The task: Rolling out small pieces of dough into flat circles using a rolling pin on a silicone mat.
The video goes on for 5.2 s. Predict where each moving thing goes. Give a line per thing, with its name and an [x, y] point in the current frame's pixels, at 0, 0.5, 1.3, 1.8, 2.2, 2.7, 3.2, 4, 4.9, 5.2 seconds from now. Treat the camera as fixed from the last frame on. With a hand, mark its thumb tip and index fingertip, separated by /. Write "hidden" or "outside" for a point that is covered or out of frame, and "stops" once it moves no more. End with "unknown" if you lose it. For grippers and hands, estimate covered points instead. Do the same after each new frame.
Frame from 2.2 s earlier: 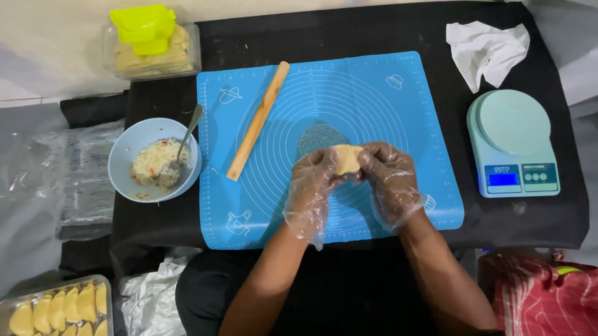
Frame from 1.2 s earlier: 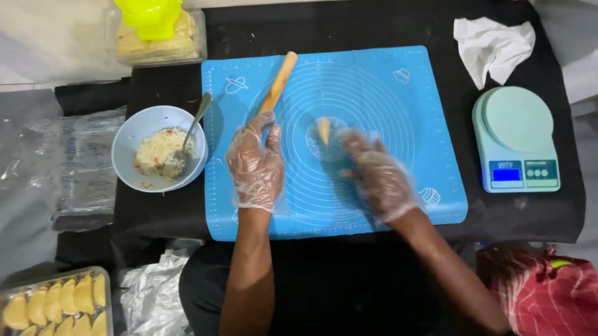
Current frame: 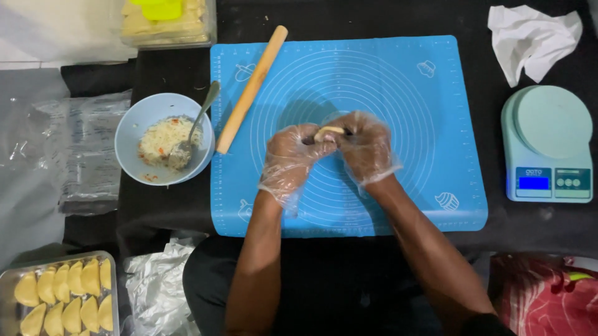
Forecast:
piece of pale yellow dough: [329, 133] [345, 144] [356, 138] [348, 138] stops
wooden rolling pin: [251, 90] [251, 90] [251, 90] [251, 90] [251, 90] [251, 90] [270, 88] [378, 134] [367, 135] [369, 135]
left hand: [339, 143]/[330, 137] [350, 150]/[345, 142] [354, 134]/[348, 135] [350, 137]/[338, 126] [336, 138]/[328, 130] [315, 121]/[308, 115] [281, 111]/[279, 110] [339, 112]/[327, 85] [347, 115]/[327, 77] [340, 110]/[330, 81]
right hand: [322, 130]/[322, 124] [350, 131]/[352, 131] [354, 147]/[366, 137] [355, 136]/[357, 139] [350, 131]/[354, 125] [327, 112]/[327, 95] [281, 72]/[279, 80] [369, 143]/[363, 126] [376, 119]/[374, 85] [366, 119]/[370, 89]

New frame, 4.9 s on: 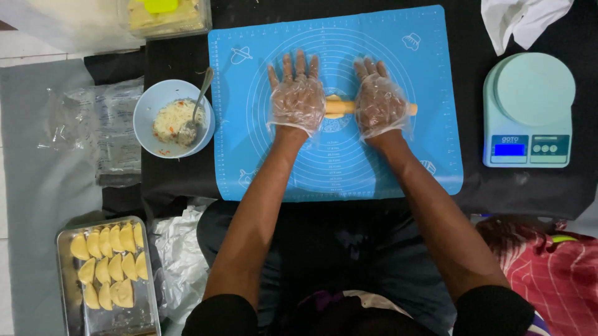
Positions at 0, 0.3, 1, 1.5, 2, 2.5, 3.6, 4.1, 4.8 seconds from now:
wooden rolling pin: [353, 107] [354, 108] [352, 111] [352, 113] [352, 116] [351, 118] [351, 127] [350, 131] [346, 142]
left hand: [334, 90]/[314, 54] [325, 85]/[315, 57] [338, 90]/[311, 55] [338, 91]/[312, 54] [336, 91]/[312, 55] [337, 93]/[312, 55] [337, 93]/[312, 55] [337, 92]/[312, 55] [320, 82]/[301, 56]
right hand: [361, 93]/[357, 60] [349, 93]/[353, 64] [342, 115]/[343, 82] [352, 115]/[345, 89] [358, 122]/[341, 98] [360, 130]/[342, 104] [366, 142]/[344, 116] [366, 150]/[344, 124] [359, 148]/[349, 133]

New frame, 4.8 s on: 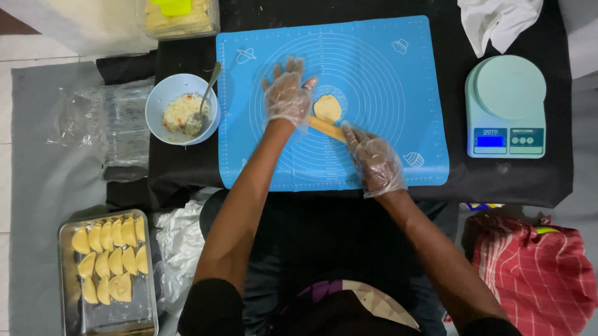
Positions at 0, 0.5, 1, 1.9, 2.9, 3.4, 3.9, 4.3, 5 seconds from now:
wooden rolling pin: [340, 134] [343, 112] [345, 109] [345, 102] [343, 90] [342, 83] [338, 74] [338, 78] [340, 87]
left hand: [316, 79]/[299, 56] [318, 81]/[301, 64] [316, 82]/[303, 62] [319, 70]/[299, 40] [318, 52]/[295, 28] [315, 39]/[293, 15] [312, 28]/[292, 9] [318, 44]/[301, 17] [318, 63]/[306, 41]
right hand: [352, 140]/[343, 125] [360, 101]/[364, 89] [345, 88]/[349, 68] [354, 85]/[350, 48] [345, 51]/[353, 23] [346, 37]/[355, 5] [338, 73]/[343, 47] [342, 82]/[343, 60] [335, 77]/[334, 66]

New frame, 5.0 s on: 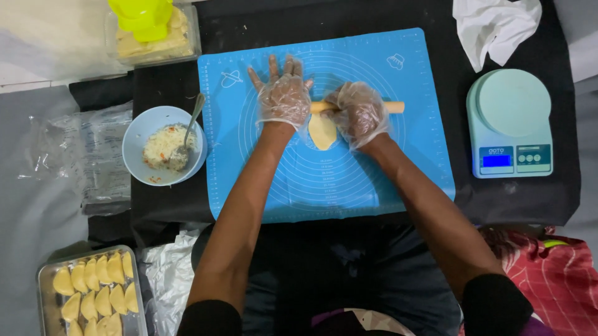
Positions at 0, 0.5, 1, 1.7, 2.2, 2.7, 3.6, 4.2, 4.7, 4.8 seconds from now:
wooden rolling pin: [335, 106] [337, 108] [338, 108] [337, 108] [338, 109] [339, 110] [338, 129] [337, 143] [335, 150] [335, 150]
left hand: [311, 81]/[296, 59] [308, 81]/[295, 59] [307, 81]/[295, 58] [307, 81]/[295, 58] [307, 81]/[295, 57] [315, 77]/[305, 46] [310, 119]/[302, 89] [305, 148]/[304, 114] [303, 161]/[303, 125] [302, 164]/[302, 128]
right hand: [330, 98]/[328, 86] [337, 91]/[333, 86] [332, 106]/[331, 101] [319, 107]/[319, 104] [325, 103]/[321, 100] [335, 76]/[337, 47] [314, 135]/[338, 87] [315, 171]/[332, 114] [315, 184]/[332, 126] [314, 187]/[331, 129]

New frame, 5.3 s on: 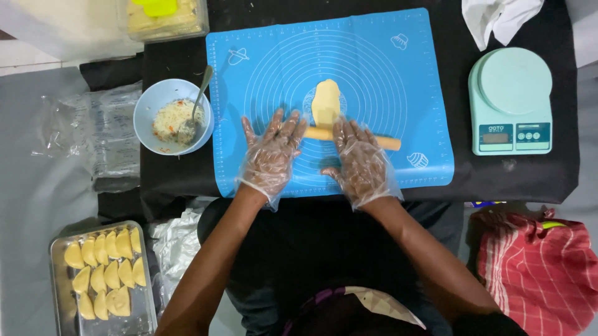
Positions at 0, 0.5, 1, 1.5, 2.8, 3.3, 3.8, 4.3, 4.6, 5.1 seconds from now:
wooden rolling pin: [336, 136] [344, 133] [345, 115] [345, 96] [342, 67] [340, 79] [339, 95] [337, 115] [336, 124] [335, 131]
left hand: [298, 151]/[306, 118] [295, 133]/[298, 120] [329, 116]/[314, 87] [330, 69]/[314, 38] [317, 25]/[298, 4] [321, 53]/[307, 28] [321, 89]/[313, 52] [310, 131]/[308, 97] [309, 144]/[308, 109] [307, 155]/[307, 120]
right hand: [320, 174]/[335, 125] [341, 145]/[343, 113] [334, 121]/[336, 91] [341, 64]/[348, 31] [338, 62]/[339, 39] [339, 81]/[341, 62] [323, 115]/[335, 63] [318, 161]/[335, 104] [324, 166]/[334, 118] [327, 173]/[334, 128]

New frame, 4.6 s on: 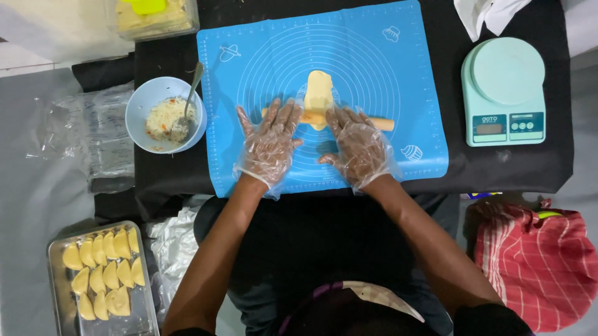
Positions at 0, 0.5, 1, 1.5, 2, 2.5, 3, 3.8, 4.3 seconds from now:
wooden rolling pin: [328, 119] [328, 126] [326, 131] [328, 136] [334, 111] [339, 84] [341, 72] [372, 39] [372, 39]
left hand: [302, 140]/[300, 105] [301, 150]/[299, 116] [299, 158]/[298, 124] [311, 136]/[303, 109] [319, 100]/[309, 71] [328, 45]/[315, 12] [326, 17]/[309, 3] [276, 88]/[265, 74] [286, 92]/[274, 75]
right hand: [318, 161]/[327, 112] [321, 168]/[327, 123] [325, 176]/[327, 135] [338, 145]/[339, 116] [338, 117]/[342, 78] [352, 47]/[362, 16] [335, 70]/[332, 47] [341, 68]/[344, 58] [326, 68]/[329, 68]

